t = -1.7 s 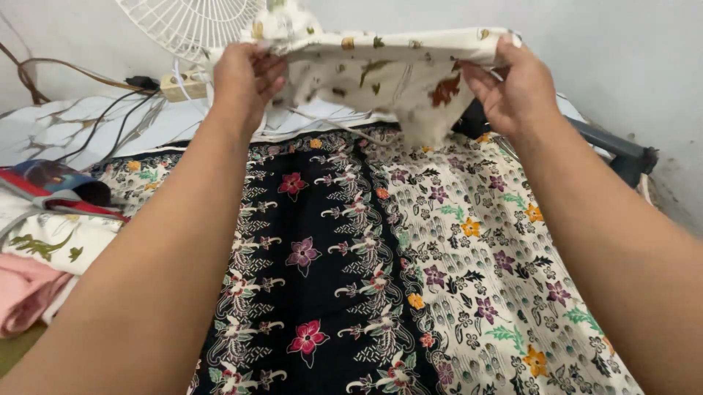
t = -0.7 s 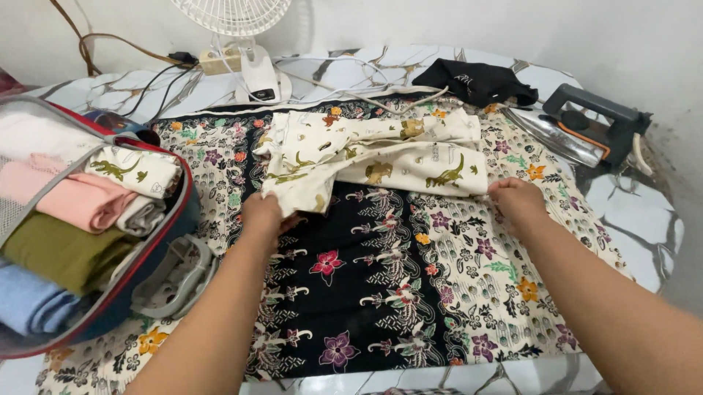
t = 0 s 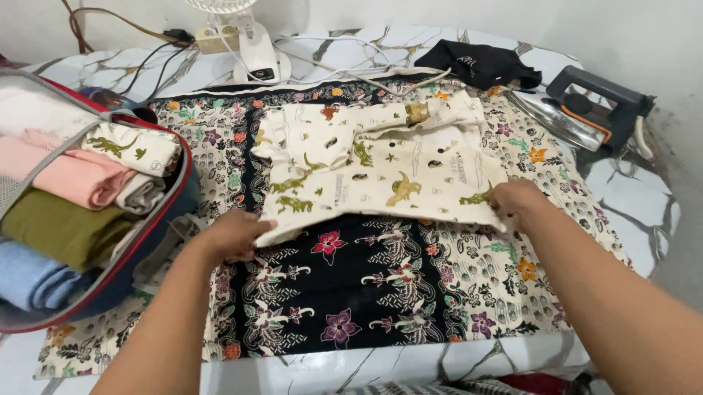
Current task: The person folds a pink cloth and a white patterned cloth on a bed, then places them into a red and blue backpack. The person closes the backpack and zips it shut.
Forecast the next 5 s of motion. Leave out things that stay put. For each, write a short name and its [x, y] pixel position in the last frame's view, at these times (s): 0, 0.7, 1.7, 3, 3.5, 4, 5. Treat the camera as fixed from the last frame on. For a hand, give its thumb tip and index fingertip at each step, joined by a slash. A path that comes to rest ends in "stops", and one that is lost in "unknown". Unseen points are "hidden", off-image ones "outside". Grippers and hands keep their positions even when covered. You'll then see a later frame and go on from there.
white dinosaur-print shirt: [376, 165] [379, 194] [380, 188] [376, 198] [379, 194] [364, 200] [379, 166]
left hand: [275, 223]/[264, 239] [313, 191]/[304, 207] [279, 170]/[256, 172] [274, 216]/[257, 230] [295, 161]/[306, 173] [286, 166]/[289, 176] [250, 139]/[287, 152]
right hand: [494, 200]/[494, 202] [459, 174]/[451, 165] [454, 147]/[463, 154] [467, 199]/[503, 190] [455, 206]/[448, 185] [443, 209]/[438, 186] [503, 158]/[492, 166]

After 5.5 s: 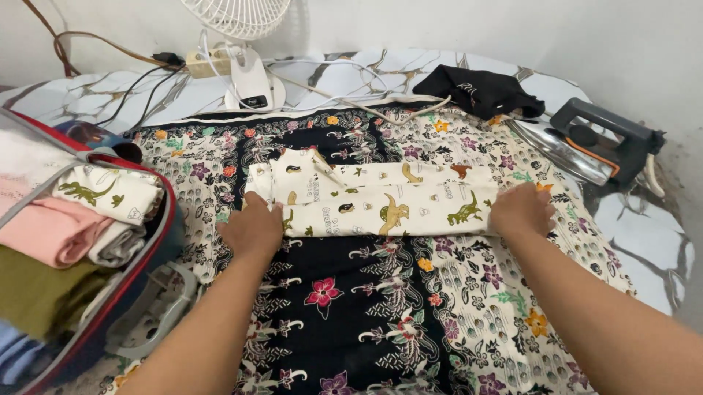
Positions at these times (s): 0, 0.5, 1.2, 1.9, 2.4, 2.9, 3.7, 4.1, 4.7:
white dinosaur-print shirt: [376, 201] [379, 197] [384, 193] [372, 197] [378, 191] [371, 190] [371, 185] [370, 196] [369, 188]
left hand: [280, 207]/[258, 202] [282, 177]/[302, 210] [249, 174]/[286, 208] [283, 210]/[235, 217] [281, 150]/[278, 140] [385, 259]/[374, 214] [425, 252]/[422, 250] [392, 249]/[374, 257] [401, 267]/[385, 227]
right hand: [501, 193]/[514, 191] [328, 183]/[320, 174] [340, 184]/[343, 203] [463, 188]/[493, 173] [471, 185]/[478, 196] [447, 236]/[459, 245] [445, 259]/[432, 231] [425, 234]/[425, 227] [414, 205]/[424, 215]

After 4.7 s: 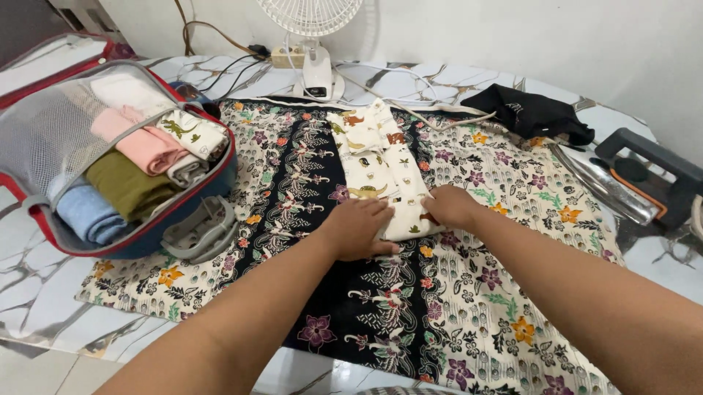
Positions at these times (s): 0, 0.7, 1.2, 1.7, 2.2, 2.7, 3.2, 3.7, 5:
white dinosaur-print shirt: [382, 173] [369, 172] [367, 174] [366, 164] [367, 165] [365, 168] [368, 173] [370, 178] [376, 208]
left hand: [390, 244]/[385, 207] [355, 226]/[360, 218] [347, 209]/[339, 202] [358, 223]/[358, 208] [357, 210]/[357, 198] [361, 209]/[360, 193] [353, 193]/[352, 189] [356, 219]/[355, 195] [349, 192]/[350, 186]
right hand: [423, 200]/[432, 213] [394, 240]/[378, 220] [400, 209]/[402, 209] [390, 203]/[393, 197] [397, 198]/[399, 198] [393, 199]/[390, 196] [396, 195]/[397, 190] [391, 193]/[390, 187] [378, 196]/[395, 202]

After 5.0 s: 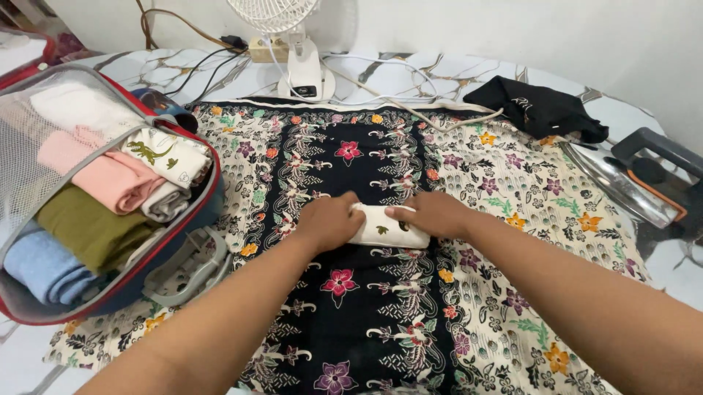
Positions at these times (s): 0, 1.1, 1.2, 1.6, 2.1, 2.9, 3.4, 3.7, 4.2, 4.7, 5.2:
white dinosaur-print shirt: [387, 226] [109, 217] [69, 226] outside outside outside stops
red and blue Cars wheeled backpack: [99, 192] [99, 192] [99, 192] [99, 192] [99, 192] [84, 182] [110, 179] [107, 176] [65, 170] [65, 140] [20, 145]
left hand: [357, 210]/[355, 201] [28, 228]/outside [17, 222]/outside outside outside outside outside outside outside outside outside
right hand: [389, 212]/[405, 215] [131, 200]/[145, 209] [87, 211]/[117, 214] outside/[25, 226] outside [123, 136]/[122, 146] [86, 142]/[85, 147] [80, 167]/[78, 169] [35, 279]/[46, 274] outside outside

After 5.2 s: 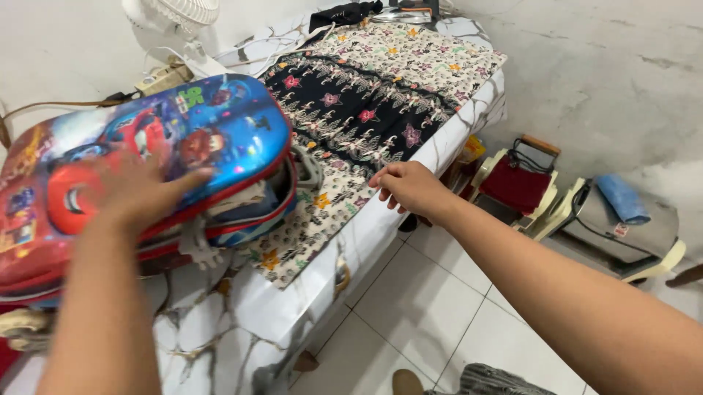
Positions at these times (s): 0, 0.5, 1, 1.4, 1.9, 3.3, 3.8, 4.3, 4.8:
red and blue Cars wheeled backpack: [143, 181] [166, 179] [176, 173] [171, 173] [171, 174] [171, 168] [162, 173] stops
left hand: [205, 181]/[158, 144] [233, 209]/[231, 147] [225, 210]/[245, 197] [230, 202]/[249, 188] [225, 193]/[244, 188] [194, 221]/[218, 206] [190, 227]/[220, 208] [192, 224]/[219, 210] [205, 243]/[212, 204]
right hand: [380, 181]/[373, 189] [240, 232]/[253, 210] [244, 230]/[265, 227] [210, 219]/[219, 207] [177, 248]/[190, 244] [242, 236]/[254, 225] [208, 236]/[214, 240] [214, 236]/[221, 250] [207, 217]/[228, 212]

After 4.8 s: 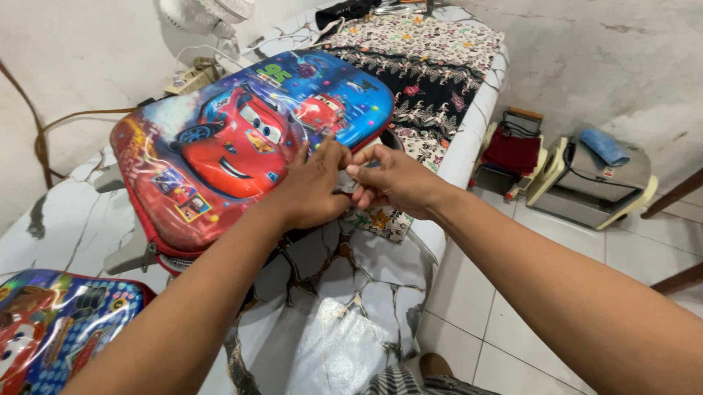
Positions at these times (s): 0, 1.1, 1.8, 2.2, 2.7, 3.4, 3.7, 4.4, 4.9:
red and blue Cars wheeled backpack: [250, 148] [251, 143] [272, 137] [277, 149] [290, 145] [298, 147] [311, 134] [290, 145] [287, 150]
left hand: [346, 196]/[343, 161] [336, 190]/[339, 157] [309, 167]/[317, 105] [342, 200]/[323, 146] [327, 175]/[290, 142] [170, 262]/[143, 248] [175, 254]/[167, 250] [128, 289]/[138, 277] [132, 309]/[145, 291]
right hand: [353, 168]/[357, 167] [338, 214]/[330, 179] [362, 175]/[362, 177] [367, 161]/[363, 154] [424, 129]/[419, 143] [369, 95]/[372, 64] [304, 219]/[278, 180] [246, 259]/[199, 220] [247, 263]/[200, 220]

